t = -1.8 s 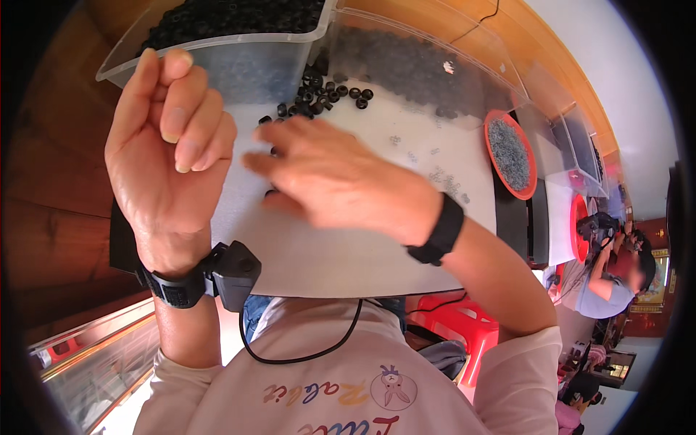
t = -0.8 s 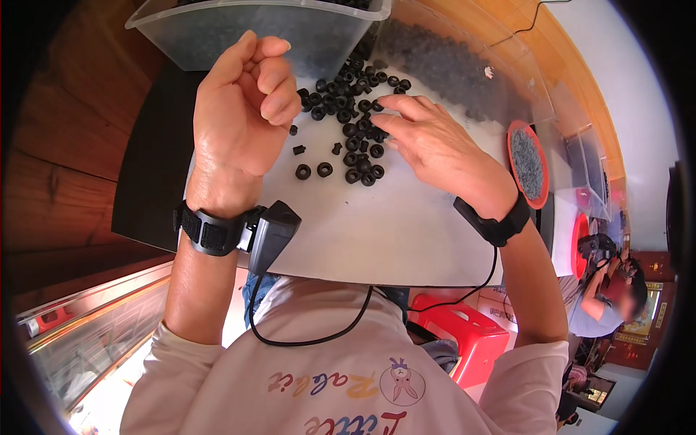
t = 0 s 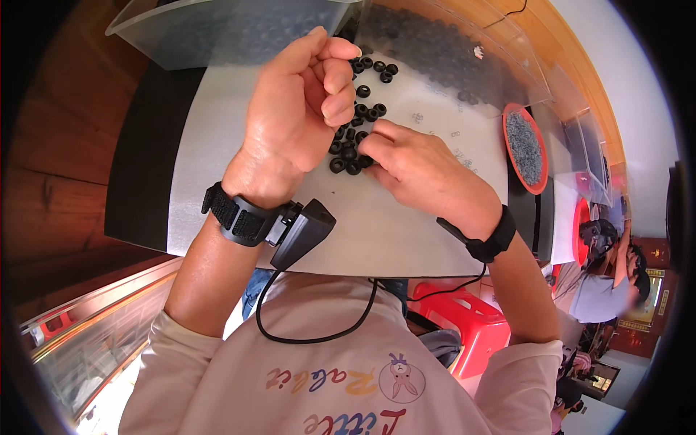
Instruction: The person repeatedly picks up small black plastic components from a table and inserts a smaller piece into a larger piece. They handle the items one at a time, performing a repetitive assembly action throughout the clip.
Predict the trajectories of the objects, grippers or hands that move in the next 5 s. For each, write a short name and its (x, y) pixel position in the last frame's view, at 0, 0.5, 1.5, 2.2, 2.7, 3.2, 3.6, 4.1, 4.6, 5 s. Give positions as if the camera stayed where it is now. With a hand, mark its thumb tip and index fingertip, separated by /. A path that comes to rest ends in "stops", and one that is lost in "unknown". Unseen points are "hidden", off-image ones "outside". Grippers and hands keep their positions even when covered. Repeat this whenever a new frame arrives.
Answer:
black round plastic shell: (364, 161) (439, 105) (394, 79) (394, 82) (404, 89) (399, 82) (395, 82) (356, 47) (336, 48) (340, 50)
tiny metal spring: hidden hidden hidden hidden (446, 121) (406, 74) hidden hidden hidden hidden
left hand: (316, 33)/(353, 49) (400, 82)/(413, 92) (380, 57)/(394, 89) (381, 61)/(397, 91) (389, 69)/(401, 100) (382, 66)/(398, 94) (378, 65)/(398, 91) (335, 33)/(361, 57) (321, 40)/(346, 57) (323, 42)/(350, 60)
right hand: (377, 167)/(379, 158) (433, 122)/(441, 113) (458, 131)/(454, 127) (466, 139)/(466, 134) (452, 118)/(450, 116) (411, 76)/(408, 72) (415, 112)/(404, 76) (406, 123)/(398, 117) (374, 144)/(378, 139) (367, 132)/(367, 133)

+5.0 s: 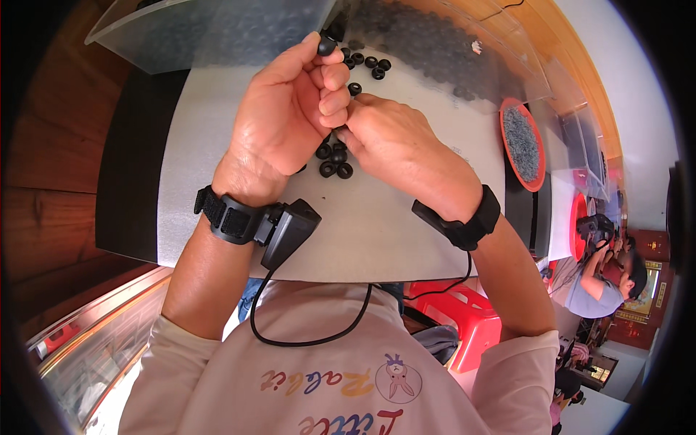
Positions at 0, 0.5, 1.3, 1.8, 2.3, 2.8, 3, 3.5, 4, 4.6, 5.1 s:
black round plastic shell: (326, 46) (325, 46) (335, 55) (385, 91) (402, 106) (410, 112) (411, 115) (415, 116) (418, 124) (413, 139) (411, 134)
small black plastic plunger: hidden hidden (368, 129) (424, 116) (426, 108) (424, 112) (425, 115) (425, 118) (433, 127) hidden hidden
left hand: (308, 37)/(337, 56) (305, 35)/(330, 59) (314, 42)/(341, 67) (368, 70)/(381, 106) (395, 83)/(402, 121) (403, 89)/(410, 119) (405, 92)/(413, 116) (409, 91)/(417, 119) (414, 92)/(422, 130) (425, 107)/(415, 155) (418, 110)/(402, 159)
right hand: (358, 132)/(358, 133) (370, 134)/(368, 133) (377, 137)/(368, 122) (422, 126)/(423, 111) (432, 117)/(433, 106) (438, 118)/(440, 114) (439, 118)/(440, 116) (434, 126)/(435, 121) (428, 138)/(435, 125) (413, 152)/(404, 141) (405, 139)/(402, 147)

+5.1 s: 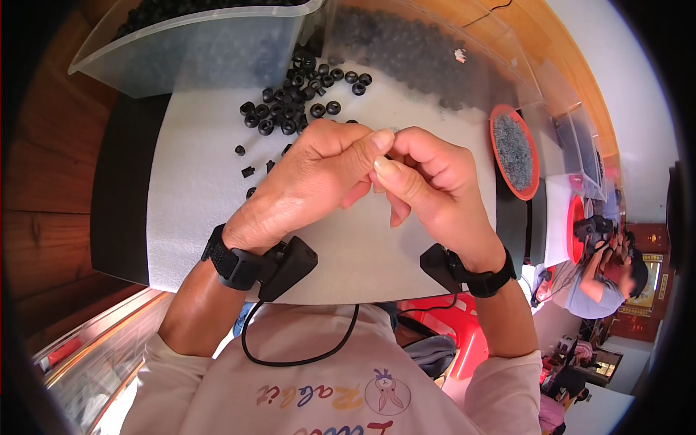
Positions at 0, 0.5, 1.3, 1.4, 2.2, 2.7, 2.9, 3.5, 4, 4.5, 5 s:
black round plastic shell: hidden hidden (354, 150) (354, 150) (362, 155) (382, 124) (365, 125) (362, 134) (350, 121) stops
tiny metal spring: hidden hidden hidden hidden hidden hidden hidden hidden (414, 153) (414, 149) (444, 119)
left hand: (393, 133)/(379, 183) (368, 92)/(368, 167) (262, 61)/(295, 82) (260, 60)/(293, 81) (271, 65)/(307, 87) (353, 98)/(370, 132) (353, 101)/(371, 140) (352, 90)/(363, 137) (337, 81)/(349, 136) stops
right hand: (378, 165)/(378, 171) (376, 174)/(383, 144) (445, 57)/(452, 62) (423, 81)/(426, 79) (370, 160)/(371, 147) (384, 132)/(384, 119) (377, 128)/(365, 118) (371, 126)/(360, 117) (438, 150)/(437, 145) (430, 153)/(425, 144) (451, 133)/(441, 115)

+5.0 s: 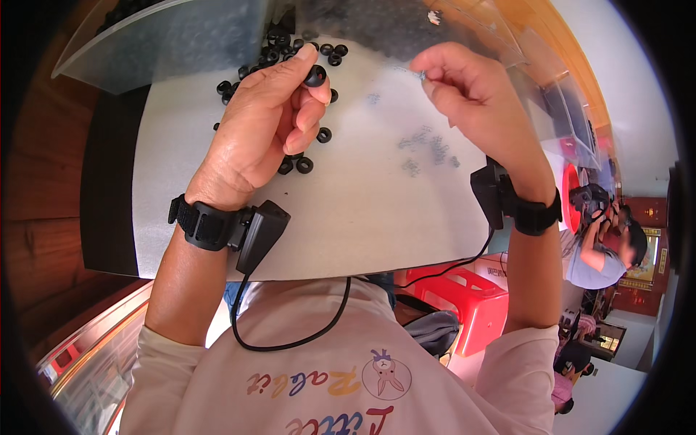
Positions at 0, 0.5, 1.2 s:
right hand: (430, 91)/(418, 73) (401, 117)/(389, 100) (390, 97)/(389, 85)

